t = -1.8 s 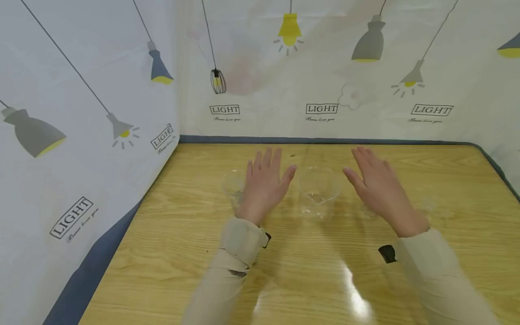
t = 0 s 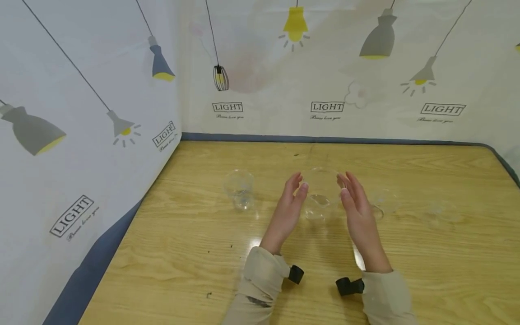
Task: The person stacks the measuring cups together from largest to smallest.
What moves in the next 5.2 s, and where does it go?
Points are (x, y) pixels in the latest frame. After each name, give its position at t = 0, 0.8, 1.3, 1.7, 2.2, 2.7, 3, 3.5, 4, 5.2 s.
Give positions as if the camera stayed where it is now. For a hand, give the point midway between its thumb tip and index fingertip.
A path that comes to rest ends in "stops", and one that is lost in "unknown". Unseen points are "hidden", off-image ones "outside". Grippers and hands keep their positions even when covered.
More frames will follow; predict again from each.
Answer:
large clear measuring cup: (323, 190) (323, 190) (323, 191) (321, 192) (321, 194) (319, 198) (318, 201) (316, 208) (314, 213) (314, 215)
left hand: (301, 177) (302, 181) (304, 186) (305, 188) (304, 190) (304, 196) (304, 198) (301, 202) (303, 207) (301, 209)
right hand: (341, 180) (338, 186) (331, 192) (329, 191) (328, 193) (324, 198) (323, 200) (319, 206) (317, 210) (315, 211)

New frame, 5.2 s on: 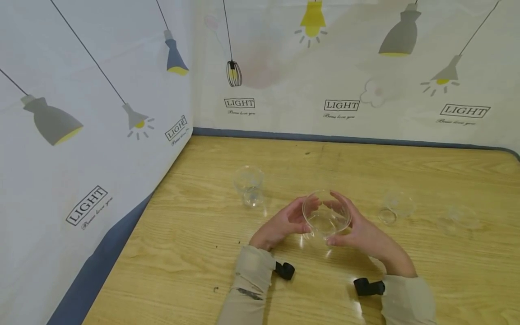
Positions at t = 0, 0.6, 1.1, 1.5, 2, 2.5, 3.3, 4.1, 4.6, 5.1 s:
left hand: (312, 209) (309, 205) (305, 193) (295, 182) (274, 174) (253, 172) (253, 171) (249, 174) (252, 176) (258, 178)

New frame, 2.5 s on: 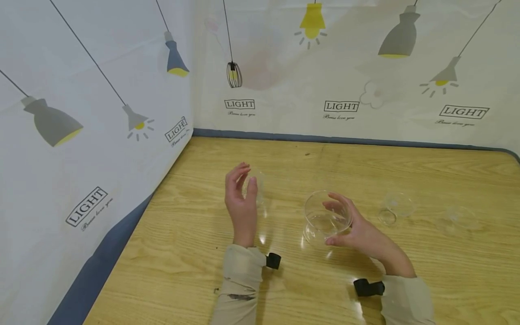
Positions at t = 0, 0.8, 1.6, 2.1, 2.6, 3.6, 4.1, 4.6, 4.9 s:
medium clear measuring cup: (252, 186) (252, 186) (250, 185) (252, 186) (259, 186) (262, 187) stops
left hand: (253, 173) (253, 172) (249, 175) (252, 177) (258, 179) (260, 181) (258, 180) (257, 178) (262, 182)

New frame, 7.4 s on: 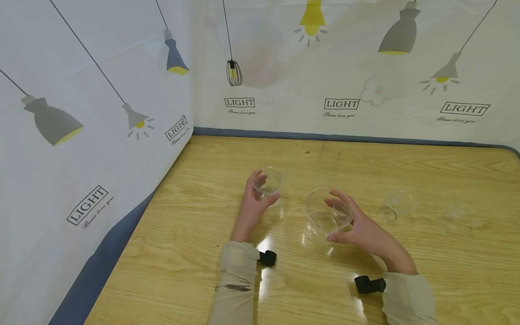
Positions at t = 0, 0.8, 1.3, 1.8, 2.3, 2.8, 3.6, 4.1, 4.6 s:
medium clear measuring cup: (269, 186) (275, 189) (278, 190) (280, 191) (284, 193) (287, 193) stops
left hand: (270, 181) (276, 184) (278, 184) (282, 186) (286, 188) (288, 189) (292, 191) (291, 190) (291, 187)

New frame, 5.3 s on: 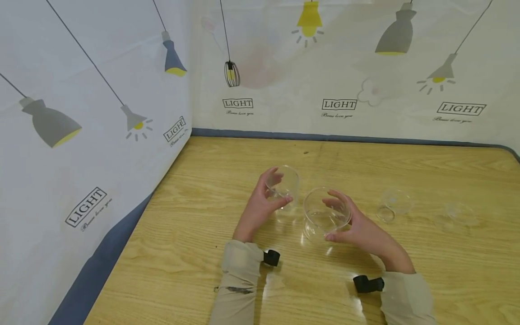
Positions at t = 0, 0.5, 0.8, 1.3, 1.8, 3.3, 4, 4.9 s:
left hand: (284, 181) (283, 179) (281, 177) (280, 175) (278, 172) (277, 170) (284, 178) (287, 185)

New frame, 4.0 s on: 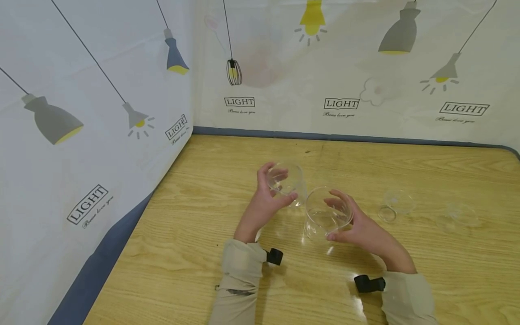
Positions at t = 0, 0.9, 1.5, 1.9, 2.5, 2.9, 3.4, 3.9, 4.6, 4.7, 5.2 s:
medium clear measuring cup: (287, 183) (288, 190) (289, 192) stops
left hand: (285, 177) (288, 184) (290, 186) stops

